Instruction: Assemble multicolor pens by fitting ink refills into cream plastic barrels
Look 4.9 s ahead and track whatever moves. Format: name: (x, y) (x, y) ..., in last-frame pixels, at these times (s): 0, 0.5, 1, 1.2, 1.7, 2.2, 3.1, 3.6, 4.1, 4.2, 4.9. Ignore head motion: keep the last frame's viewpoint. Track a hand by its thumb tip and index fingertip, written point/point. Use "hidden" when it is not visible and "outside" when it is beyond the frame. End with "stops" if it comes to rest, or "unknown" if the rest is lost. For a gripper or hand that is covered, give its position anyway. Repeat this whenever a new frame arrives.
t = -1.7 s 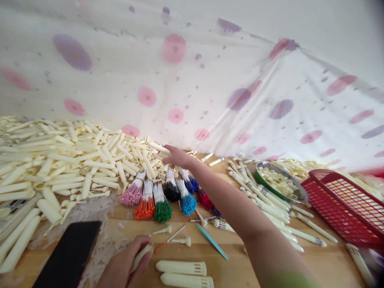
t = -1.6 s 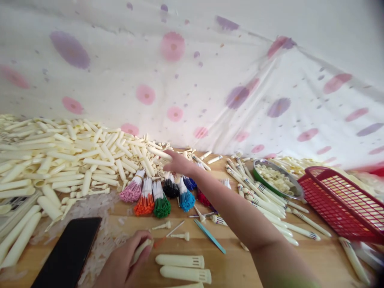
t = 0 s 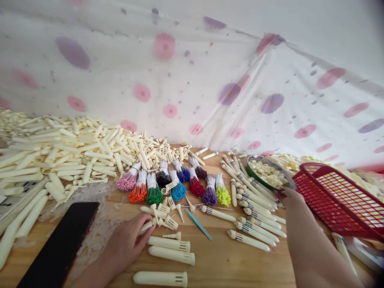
green metal bowl: (271, 174) (242, 153) (164, 127) (163, 126) (266, 158) (269, 172) (262, 173) stops
batch of small cream pen caps: (268, 173) (239, 155) (162, 142) (155, 156) stops
cream pen barrel: (146, 227) (146, 227) (145, 228) (145, 228) (146, 228) (150, 235) (149, 230) (156, 232) stops
slotted cream pen cap: hidden hidden hidden hidden hidden hidden (177, 210) (171, 225) stops
left hand: (151, 227)/(153, 224) (152, 227)/(154, 223) (150, 229)/(153, 225) (149, 229)/(152, 225) (150, 228)/(150, 222) (156, 235)/(160, 222) (152, 233)/(155, 222) (154, 239)/(161, 226) (154, 239)/(160, 232) (155, 240)/(160, 234) (156, 237)/(161, 233)
right hand: (275, 170)/(274, 168) (259, 166)/(261, 165) (182, 143)/(180, 139) (182, 141)/(180, 140) (275, 171)/(284, 170) (274, 171)/(271, 171) (179, 215)/(176, 208) (169, 232)/(168, 219) (164, 229)/(170, 228) (165, 226)/(174, 231) (168, 227)/(172, 231)

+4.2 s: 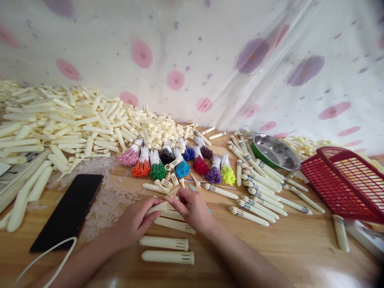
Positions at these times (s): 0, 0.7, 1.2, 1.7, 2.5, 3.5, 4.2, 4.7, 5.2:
cream pen barrel: (160, 207) (159, 206) (160, 205) (161, 217) (163, 202) (165, 203) (165, 213) (165, 207) (165, 214)
slotted cream pen cap: (172, 199) (173, 199) (174, 200) (174, 199) (174, 198) (176, 199) hidden hidden (180, 217)
left hand: (158, 211)/(163, 206) (159, 208)/(164, 205) (159, 209)/(166, 202) (164, 210)/(167, 222) (164, 205)/(162, 202) (164, 206)/(158, 209) (165, 213)/(166, 221) (160, 213)/(162, 214) (155, 214)/(155, 213)
right hand: (168, 200)/(177, 204) (170, 201)/(174, 205) (169, 203)/(169, 202) (168, 203)/(170, 206) (175, 185)/(177, 200) (177, 185)/(179, 199) (174, 197)/(175, 203) (176, 188)/(177, 199) (178, 172)/(174, 167)

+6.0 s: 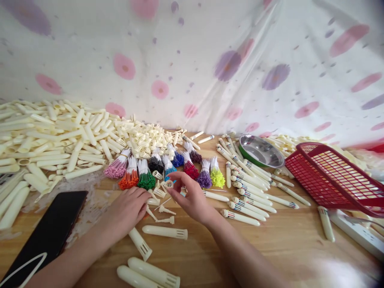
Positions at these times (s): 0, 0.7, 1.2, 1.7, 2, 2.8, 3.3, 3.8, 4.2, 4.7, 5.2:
cream pen barrel: (151, 202) (151, 209) (150, 210) (160, 213) (158, 225) (160, 213) (161, 212) (162, 216) (159, 213) (163, 211) (164, 215)
slotted cream pen cap: (169, 184) (165, 203) (163, 205) (166, 208) hidden hidden (166, 208) (169, 212) (167, 207) (170, 206) (169, 209)
left hand: (145, 204)/(151, 200) (151, 213)/(151, 216) (151, 214)/(150, 216) (159, 214)/(161, 217) (160, 216)/(158, 235) (160, 216)/(159, 218) (161, 212)/(152, 229) (164, 218)/(157, 233) (161, 215)/(163, 217) (163, 212)/(163, 224) (163, 215)/(158, 233)
right hand: (169, 189)/(167, 180) (172, 202)/(169, 199) (167, 197)/(170, 201) (167, 197)/(173, 209) (169, 206)/(172, 217) (167, 193)/(172, 206) (168, 194)/(174, 207) (170, 195)/(177, 209) (168, 189)/(175, 204) (171, 191)/(178, 205) (168, 190)/(177, 206)

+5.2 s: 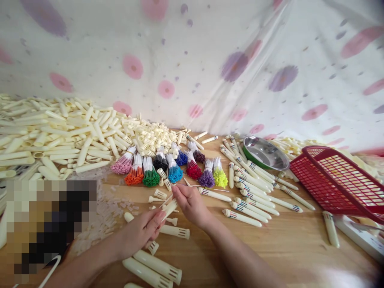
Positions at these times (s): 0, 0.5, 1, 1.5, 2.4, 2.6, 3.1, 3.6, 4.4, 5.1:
cream pen barrel: (168, 210) (167, 210) (168, 207) (168, 209) (170, 221) (170, 226) (169, 208) (168, 206) (167, 204) (166, 216)
left hand: (167, 210)/(161, 227) (166, 213)/(164, 219) (170, 207)/(167, 225) (170, 211)/(166, 225) (172, 213)/(164, 237) (172, 217)/(164, 243) (173, 209)/(170, 220) (172, 208)/(168, 218) (176, 211)/(168, 215) (170, 210)/(159, 231)
right hand: (173, 186)/(181, 202) (172, 186)/(178, 203) (175, 187)/(179, 203) (173, 185)/(180, 201) (172, 192)/(185, 206) (173, 197)/(188, 211) (173, 185)/(183, 199) (172, 183)/(182, 197) (172, 183)/(181, 197) (170, 189)/(183, 203)

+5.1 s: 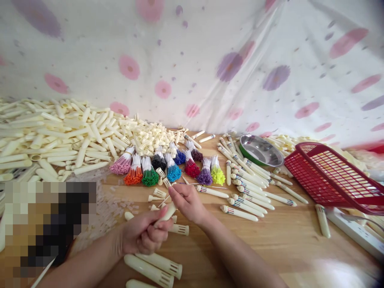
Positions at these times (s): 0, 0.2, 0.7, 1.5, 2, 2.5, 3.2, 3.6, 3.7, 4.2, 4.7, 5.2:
cream pen barrel: (166, 214) (166, 200) (159, 210) (140, 189) (147, 195) (153, 199) (153, 203) (156, 202) (156, 201) (156, 204) (157, 200) (155, 192)
slotted cream pen cap: hidden hidden hidden hidden (168, 184) (167, 191) (168, 194) (168, 195) (169, 194) (168, 196) (169, 192) (170, 187)
left hand: (170, 207)/(159, 229) (174, 206)/(167, 204) (164, 202)/(158, 221) (145, 185)/(145, 194) (150, 193)/(153, 196) (154, 200)/(159, 200) (156, 203)/(159, 202) (157, 205)/(159, 206) (157, 204)/(159, 205) (159, 205)/(159, 212) (159, 202)/(159, 202) (153, 195)/(153, 194)
right hand: (169, 188)/(182, 201) (172, 180)/(180, 194) (176, 188)/(181, 198) (163, 167)/(166, 161) (165, 190)/(163, 179) (167, 195)/(164, 187) (164, 192)/(174, 198) (166, 196)/(169, 193) (165, 199)/(166, 192) (164, 198)/(172, 201) (165, 189)/(170, 197) (170, 183)/(171, 187)

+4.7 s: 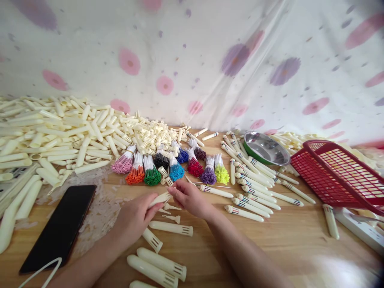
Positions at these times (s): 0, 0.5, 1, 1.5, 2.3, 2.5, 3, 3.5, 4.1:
cream pen barrel: (160, 199) (157, 192) (156, 186) (150, 184) (151, 187) (155, 196) (155, 211) (162, 197) (169, 236)
slotted cream pen cap: (172, 191) (173, 187) (174, 182) (171, 186) hidden hidden hidden (176, 203) (186, 242)
left hand: (162, 202)/(162, 202) (156, 195)/(155, 194) (152, 189)/(152, 193) (138, 176)/(138, 172) (142, 169)/(141, 182) (152, 170)/(142, 192) (150, 181)/(139, 204) (141, 175)/(149, 185) (156, 169)/(155, 165)
right hand: (168, 188)/(173, 197) (173, 183)/(174, 187) (174, 183)/(174, 183) (169, 188)/(169, 187) (156, 209)/(161, 212) (160, 201)/(161, 203) (156, 214)/(157, 214) (172, 221)/(176, 212) (168, 185)/(170, 183)

